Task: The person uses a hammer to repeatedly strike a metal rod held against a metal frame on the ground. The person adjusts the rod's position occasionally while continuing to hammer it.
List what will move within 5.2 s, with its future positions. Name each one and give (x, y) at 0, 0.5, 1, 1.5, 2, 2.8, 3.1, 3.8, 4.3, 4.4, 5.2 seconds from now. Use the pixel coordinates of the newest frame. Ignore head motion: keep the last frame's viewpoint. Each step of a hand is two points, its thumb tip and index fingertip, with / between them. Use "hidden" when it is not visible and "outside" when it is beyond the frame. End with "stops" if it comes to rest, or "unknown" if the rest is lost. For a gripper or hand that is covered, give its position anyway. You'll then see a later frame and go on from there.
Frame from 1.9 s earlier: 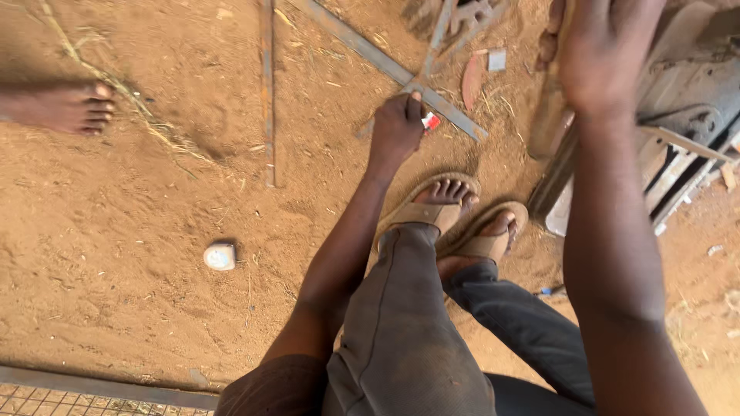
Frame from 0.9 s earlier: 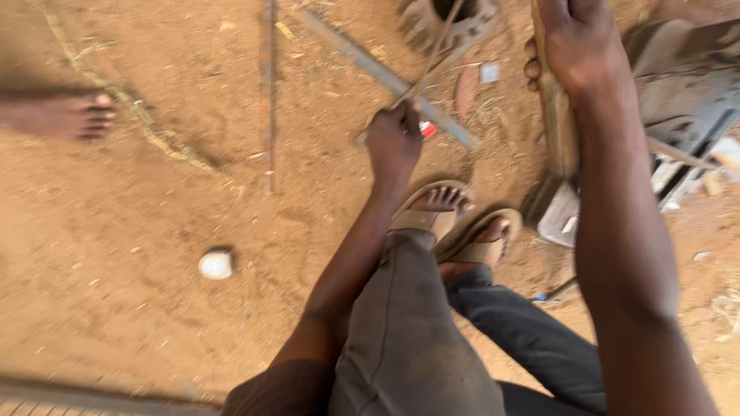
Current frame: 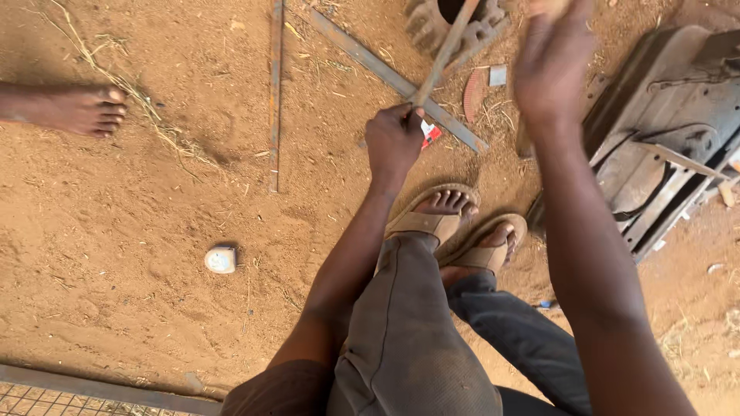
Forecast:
wooden-handled hammer: (546, 9) (525, 124) (527, 124) (524, 121) (499, 31) (502, 25) (508, 34) (505, 65) (532, 48) (538, 44) (490, 24)
flat metal bar: (446, 49) (429, 40) (456, 39) (453, 26) (446, 28) (435, 45) (441, 39) (457, 40) (439, 40) (436, 45) (436, 37)
left hand: (418, 108)/(413, 109) (416, 77)/(432, 92) (452, 9)/(470, 39) (443, 59)/(447, 70) (438, 60)/(443, 82) (418, 110)/(423, 128) (424, 96)/(433, 111) (445, 19)/(476, 47) (426, 90)/(433, 114) (424, 89)/(430, 115) (424, 103)/(425, 130)
right hand: (540, 2)/outside (517, 137)/(519, 145) (517, 138)/(519, 151) (514, 140)/(511, 151) (484, 45)/(500, 35) (482, 44)/(493, 34) (498, 51)/(504, 62) (490, 89)/(498, 92) (519, 70)/(516, 76) (521, 65)/(520, 61) (483, 41)/(487, 49)

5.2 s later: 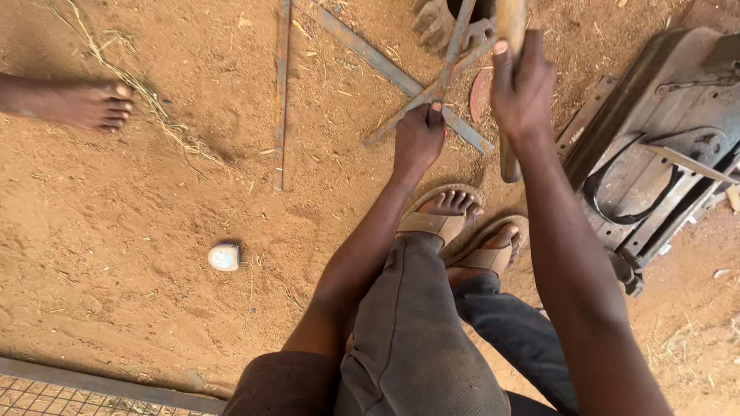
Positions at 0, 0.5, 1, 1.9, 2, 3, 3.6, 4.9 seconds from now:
wooden-handled hammer: (511, 29) (525, 49) (536, 127) (539, 126) (539, 123) (566, 78) (551, 39) (504, 20)
flat metal bar: (456, 40) (453, 42) outside (472, 41) (472, 36) (456, 55) (459, 51) (453, 44)
left hand: (440, 106)/(439, 132) (439, 102)/(449, 113) (443, 14)/(458, 0) (465, 27)/(489, 40) (474, 14)/(492, 35) (448, 100)/(444, 126) (440, 117)/(437, 135) (423, 120)/(429, 151)
right hand: (504, 45)/(506, 54) (518, 76)/(517, 84) (525, 140)/(527, 151) (527, 137)/(529, 151) (528, 137)/(529, 149) (553, 106)/(547, 91) (528, 61)/(534, 53) (493, 33)/(497, 45)

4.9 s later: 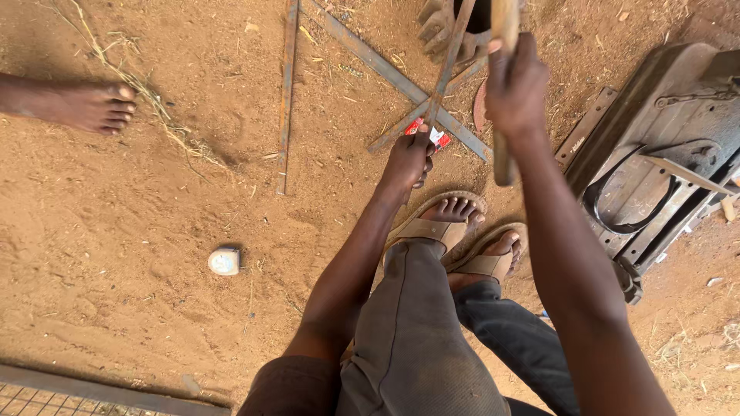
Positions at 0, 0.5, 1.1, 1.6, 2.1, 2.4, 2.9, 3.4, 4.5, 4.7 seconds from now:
wooden-handled hammer: (504, 25) (504, 20) (556, 75) (542, 63) (518, 35) (544, 83) (530, 68) (535, 63) (530, 71) (528, 78)
flat metal bar: (453, 49) (454, 48) (457, 46) (451, 51) (447, 54) (448, 57) (443, 50) (459, 58) (472, 53) (462, 58)
left hand: (423, 123)/(428, 154) (424, 121)/(429, 151) (418, 125)/(420, 149) (421, 124)/(416, 151) (421, 122)/(421, 149) (422, 123)/(420, 143) (416, 122)/(414, 139) (438, 111)/(448, 130) (464, 73)/(473, 99) (451, 98)/(456, 120)
right hand: (494, 39)/(497, 50) (504, 33)/(518, 18) (537, 2)/(533, 22) (533, 7)/(535, 10) (513, 19)/(528, 9) outside/(549, 12) (532, 13)/(537, 24) (527, 81)/(530, 93) (518, 92)/(522, 103) (518, 93)/(519, 107)

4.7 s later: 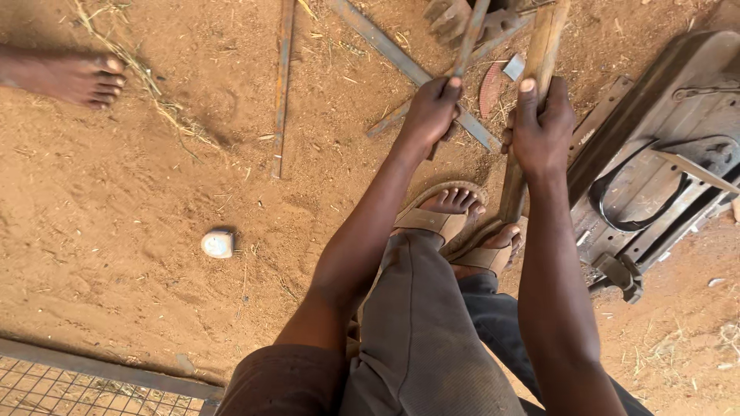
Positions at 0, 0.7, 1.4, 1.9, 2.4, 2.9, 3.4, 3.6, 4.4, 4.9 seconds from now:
wooden-handled hammer: (540, 60) (534, 38) (517, 21) (533, 121) (534, 117) (532, 115) (534, 121) (536, 119) (553, 32) (522, 33)
flat metal bar: (471, 37) (467, 39) (465, 39) (472, 9) outside (483, 7) (504, 15) (514, 30) (472, 18) (460, 37)
left hand: (457, 80)/(461, 103) (441, 101)/(442, 120) (437, 114)/(438, 140) (469, 40)/(474, 47) outside outside outside/(526, 4) outside/(520, 45) (468, 53)/(471, 78) (448, 85)/(450, 112)
right hand: (528, 77)/(528, 92) (520, 53)/(524, 62) (510, 30)/(515, 35) (521, 139)/(526, 145) (521, 132)/(525, 142) (521, 132)/(526, 144) (521, 135)/(525, 147) (523, 139)/(523, 152) (543, 50)/(541, 56) (514, 52)/(520, 50)

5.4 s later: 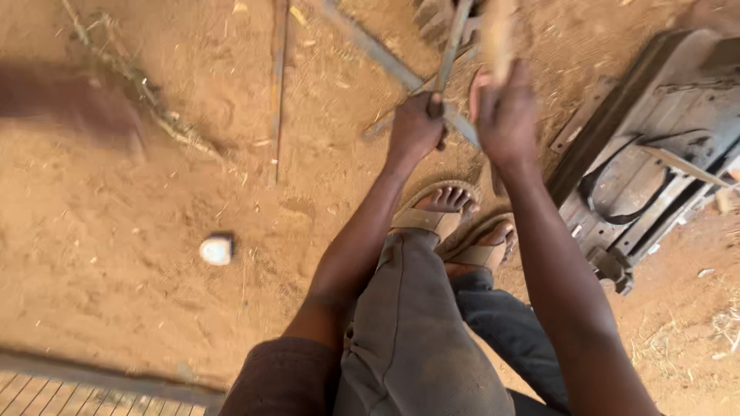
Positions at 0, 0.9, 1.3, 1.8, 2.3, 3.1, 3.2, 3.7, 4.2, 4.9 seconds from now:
wooden-handled hammer: (498, 46) (520, 83) (538, 64) (516, 30) (521, 67) (521, 77) (522, 79) (499, 47) (504, 28) (537, 41)
flat metal bar: (453, 40) (495, 37) (456, 53) (444, 50) (468, 51) (464, 47) (462, 45) (457, 46) (451, 46) (448, 49)
left hand: (444, 107)/(445, 121) (478, 20)/(508, 40) (441, 117)/(447, 134) (426, 130)/(429, 152) (441, 131)/(453, 142) (449, 103)/(457, 118) (445, 103)/(449, 123) (437, 111)/(437, 129) (429, 123)/(429, 146) (418, 120)/(428, 148)
right hand: (484, 80)/(499, 75) (502, 99)/(508, 98) (520, 94)/(523, 99) (500, 48)/(508, 53) (505, 88)/(513, 98) (502, 98)/(508, 108) (505, 98)/(505, 110) (498, 67)/(511, 57) (495, 45)/(502, 48) (521, 63)/(524, 66)

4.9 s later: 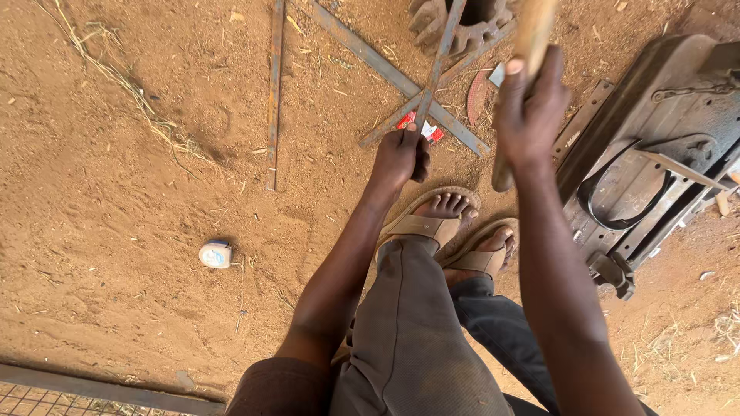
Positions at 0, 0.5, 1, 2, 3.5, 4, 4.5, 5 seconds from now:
wooden-handled hammer: (532, 40) (502, 51) (490, 53) (519, 76) (499, 27) (528, 69) (522, 71) (522, 70)
flat metal bar: (443, 49) (453, 40) (452, 29) (484, 19) (451, 42) (481, 52) (473, 46) (450, 44)
left hand: (414, 120)/(425, 148) (423, 105)/(432, 134) (441, 57)/(451, 88) outside/(493, 21) (421, 134)/(419, 155) (471, 71)/(488, 95) (463, 26)/(483, 50) (441, 94)/(448, 114)
right hand: (516, 63)/(519, 66) (484, 72)/(493, 71) (486, 73)/(494, 75) (500, 91)/(508, 104) (491, 45)/(497, 51) (516, 93)/(513, 103) (504, 87)/(509, 102) (504, 89)/(504, 104)

